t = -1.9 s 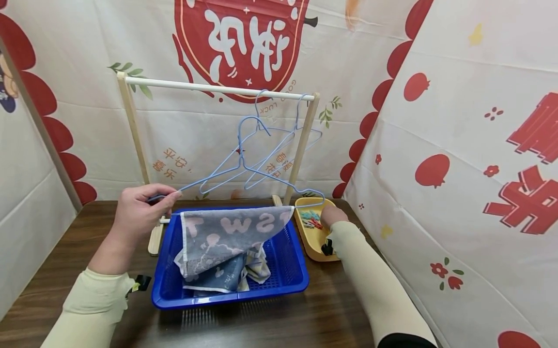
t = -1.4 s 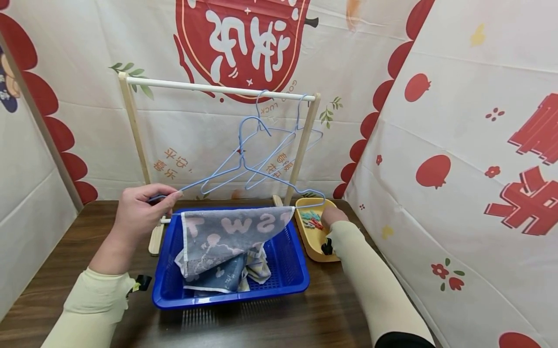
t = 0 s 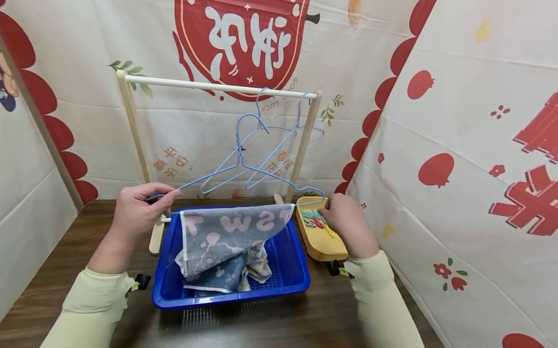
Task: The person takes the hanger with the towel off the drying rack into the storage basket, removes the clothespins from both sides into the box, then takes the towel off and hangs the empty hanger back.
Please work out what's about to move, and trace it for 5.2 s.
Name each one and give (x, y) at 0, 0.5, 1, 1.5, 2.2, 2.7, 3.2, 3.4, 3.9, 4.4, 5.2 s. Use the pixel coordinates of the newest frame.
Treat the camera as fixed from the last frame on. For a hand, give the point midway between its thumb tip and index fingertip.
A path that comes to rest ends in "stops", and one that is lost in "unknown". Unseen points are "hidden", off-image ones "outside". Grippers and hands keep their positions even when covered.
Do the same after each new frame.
gray towel with pink patterns: (229, 234) (230, 233) (227, 235) (226, 236) (226, 231) (223, 224) (224, 219) (227, 217) (238, 220) (244, 208) (248, 199)
right hand: (333, 214) (303, 200) (251, 214) (250, 213) (253, 205) (253, 195) (253, 185) (255, 180) (265, 168) (281, 158) (291, 147)

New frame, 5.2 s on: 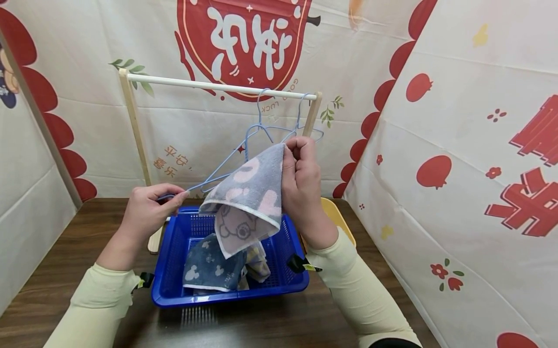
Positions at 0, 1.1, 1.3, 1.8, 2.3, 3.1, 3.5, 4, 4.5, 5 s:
light blue wire hanger: (242, 171) (243, 178) stops
gray towel with pink patterns: (249, 198) (261, 202) (265, 204) (262, 220) (251, 229) (246, 247) (247, 249) (249, 253) (248, 254) (248, 249)
right hand: (292, 148) (301, 148) (303, 151) (288, 170) (274, 193) (261, 233) (259, 236) (252, 241) (250, 244) (261, 228)

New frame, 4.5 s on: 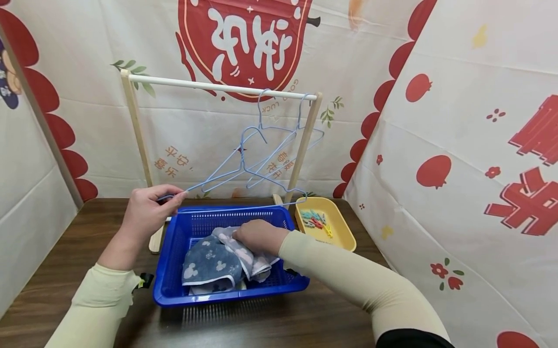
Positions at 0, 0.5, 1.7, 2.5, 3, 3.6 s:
light blue wire hanger: (242, 183) (243, 181) (235, 177) (153, 140) (154, 128) (165, 144)
left hand: (194, 196) (194, 196) (183, 196) (93, 175) (105, 163) (123, 171)
right hand: (251, 244) (262, 227) (297, 230) stops

